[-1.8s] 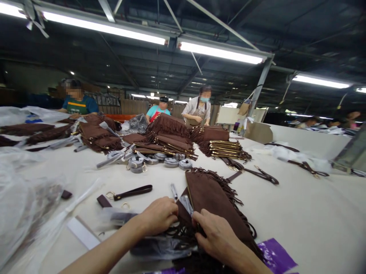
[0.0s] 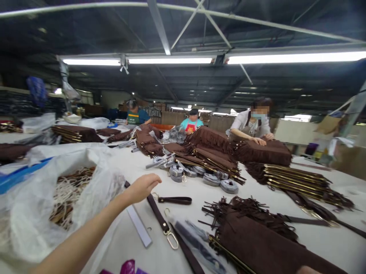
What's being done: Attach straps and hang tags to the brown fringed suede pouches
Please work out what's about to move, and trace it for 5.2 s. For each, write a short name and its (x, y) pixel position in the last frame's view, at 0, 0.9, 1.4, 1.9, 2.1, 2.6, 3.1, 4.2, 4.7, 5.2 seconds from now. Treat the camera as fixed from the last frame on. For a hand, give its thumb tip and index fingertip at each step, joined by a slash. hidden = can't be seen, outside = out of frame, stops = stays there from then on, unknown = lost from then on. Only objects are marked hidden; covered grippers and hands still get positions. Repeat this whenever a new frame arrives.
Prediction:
bundle of clear plastic tag fasteners: (142, 199) (142, 199) (133, 188) (145, 180) (158, 180) (150, 184) (145, 185) (144, 182) (145, 182) (135, 199)
single clear plastic tag fastener: hidden hidden hidden hidden hidden hidden (153, 177) (172, 169) (159, 188) hidden
left hand: (158, 183)/(162, 187) (143, 176)/(149, 178) (136, 187)/(139, 187) (142, 187)/(143, 191) (153, 190)/(151, 194) (154, 184)/(155, 193) (151, 200)/(154, 185) (145, 187)/(143, 192) (144, 186)/(142, 192) (144, 188)/(144, 177)

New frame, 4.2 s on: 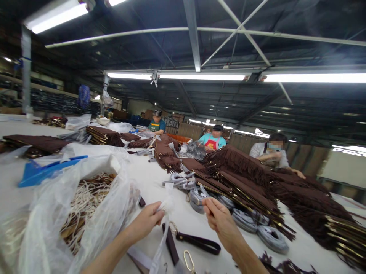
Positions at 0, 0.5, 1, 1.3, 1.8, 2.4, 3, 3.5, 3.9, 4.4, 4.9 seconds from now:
coiled strap in plastic wrap: (197, 200) (197, 200) (197, 200) (197, 200) (197, 200) (197, 200) (197, 200) (204, 203) (212, 272) outside outside
bundle of clear plastic tag fasteners: (166, 209) (166, 208) (150, 229) (145, 229) stops
single clear plastic tag fastener: (200, 199) (181, 220) hidden hidden hidden hidden hidden hidden outside hidden hidden
left hand: (164, 214)/(160, 220) (162, 212)/(159, 219) (162, 213)/(162, 197) (234, 270)/(230, 255) outside outside (206, 210)/(211, 214) (210, 193)/(211, 197) outside outside outside
right hand: (202, 198)/(201, 205) (181, 217)/(182, 224) (236, 246)/(237, 258) outside outside unknown

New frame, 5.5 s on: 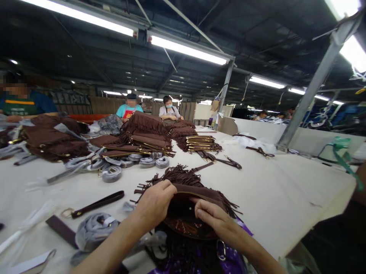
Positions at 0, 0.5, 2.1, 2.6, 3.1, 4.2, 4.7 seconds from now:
brown fringed suede pouch: (192, 209) (183, 203) (180, 202) (180, 204) (185, 206) (194, 208) (190, 208)
coiled strap in plastic wrap: (94, 231) (94, 231) (94, 231) (94, 231) (94, 231) (94, 231) (95, 238)
single clear plastic tag fastener: hidden (202, 203) (214, 201) (215, 215) (217, 230) hidden hidden
left hand: (169, 196)/(176, 200) (192, 209)/(203, 207) (206, 216)/(217, 211) (205, 213)/(216, 212) (205, 206)/(212, 206) (184, 222)/(188, 224) (126, 224)/(131, 225)
right hand: (195, 209)/(202, 220) (210, 196)/(216, 204) (215, 204)/(218, 212) (220, 212)/(222, 223) (222, 219)/(224, 230) (200, 219)/(198, 212) (196, 222)/(196, 225)

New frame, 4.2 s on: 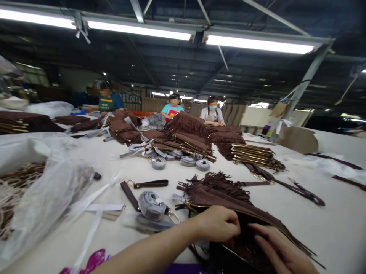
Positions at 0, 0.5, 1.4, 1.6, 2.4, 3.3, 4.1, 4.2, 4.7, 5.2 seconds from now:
brown fringed suede pouch: (246, 225) (251, 224) (254, 205) stops
coiled strap in plastic wrap: (151, 205) (151, 208) (221, 231) (221, 232) (230, 240) (261, 247) (261, 250) (258, 249) (258, 257) (256, 262)
single clear plastic tag fastener: hidden hidden (246, 227) (247, 226) (254, 222) (273, 215) (270, 216) (271, 216) (275, 227) (273, 229)
left hand: (233, 233)/(238, 238) (175, 208)/(178, 211) (225, 206)/(228, 209) (223, 206)/(226, 208) (229, 206)/(231, 215) (280, 235)/(286, 236) (276, 229)/(268, 229) (273, 223)/(265, 225) (272, 229)/(267, 229) (267, 227)/(267, 233)
right hand: (254, 240)/(250, 231) (249, 240)/(247, 244) (254, 234)/(259, 246) (254, 232)/(257, 244) (264, 232)/(253, 229) (325, 197)/(277, 197) (280, 212)/(267, 215) (285, 211)/(271, 213) (284, 224)/(277, 224) (279, 227)/(274, 231)

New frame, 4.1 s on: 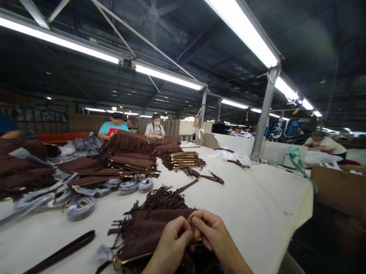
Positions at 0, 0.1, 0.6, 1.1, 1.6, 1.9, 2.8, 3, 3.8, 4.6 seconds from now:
brown fringed suede pouch: (154, 232) (154, 232) (154, 232) (154, 232) (154, 232) (154, 232) (166, 239) (176, 241) (176, 246) (167, 256)
coiled strap in plastic wrap: (186, 266) (184, 267) outside outside outside outside outside outside (170, 273) hidden
single clear plastic tag fastener: (189, 223) (191, 222) (194, 231) (194, 233) (194, 235) (193, 236) hidden hidden hidden hidden
left hand: (194, 233)/(190, 237) (192, 229)/(189, 233) (193, 234)/(191, 236) (191, 234)/(191, 241) (190, 234)/(191, 242) (188, 236)/(190, 243) (188, 237)/(190, 240) (159, 255)/(173, 246) (154, 225)/(161, 232) (116, 252)/(122, 264)
right hand: (192, 216)/(189, 222) (195, 214)/(192, 218) (196, 226)/(196, 226) (195, 229)/(196, 234) (196, 231)/(196, 237) (194, 232)/(195, 238) (197, 260)/(189, 262) outside outside/(174, 263) (181, 273)/(171, 273)

